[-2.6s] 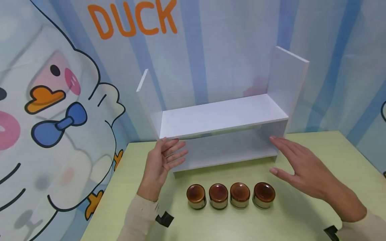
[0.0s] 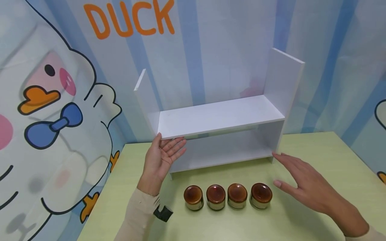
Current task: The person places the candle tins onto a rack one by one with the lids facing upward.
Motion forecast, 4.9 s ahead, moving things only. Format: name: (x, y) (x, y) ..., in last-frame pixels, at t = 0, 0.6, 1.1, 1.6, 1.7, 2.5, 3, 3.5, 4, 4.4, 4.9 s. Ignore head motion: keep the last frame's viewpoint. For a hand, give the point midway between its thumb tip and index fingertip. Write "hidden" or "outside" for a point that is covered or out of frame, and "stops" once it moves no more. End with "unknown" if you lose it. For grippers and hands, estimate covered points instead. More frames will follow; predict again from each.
right hand: (267, 164) (265, 168) (264, 171) (264, 174) (264, 175) (262, 182) (260, 185) (260, 187) (259, 188) (257, 189) (256, 187)

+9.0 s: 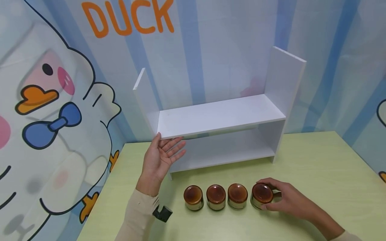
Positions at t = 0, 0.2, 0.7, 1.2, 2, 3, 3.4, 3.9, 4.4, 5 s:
amber candle jar with silver lid: (262, 195) (262, 196) (263, 195) (264, 193) (266, 191) (265, 189) stops
right hand: (253, 188) (253, 188) (255, 187) (257, 185) (262, 182) (263, 181) stops

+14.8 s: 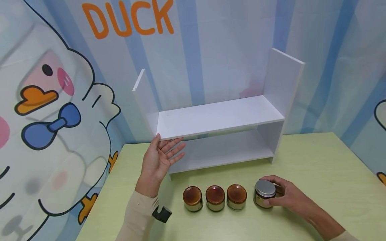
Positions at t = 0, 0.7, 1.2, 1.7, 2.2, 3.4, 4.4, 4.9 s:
amber candle jar with silver lid: (265, 193) (264, 194) (263, 194) (263, 195) (263, 195) (263, 194) (264, 187) (264, 184)
right hand: (256, 184) (256, 185) (256, 185) (257, 185) (257, 185) (257, 185) (259, 177) (259, 175)

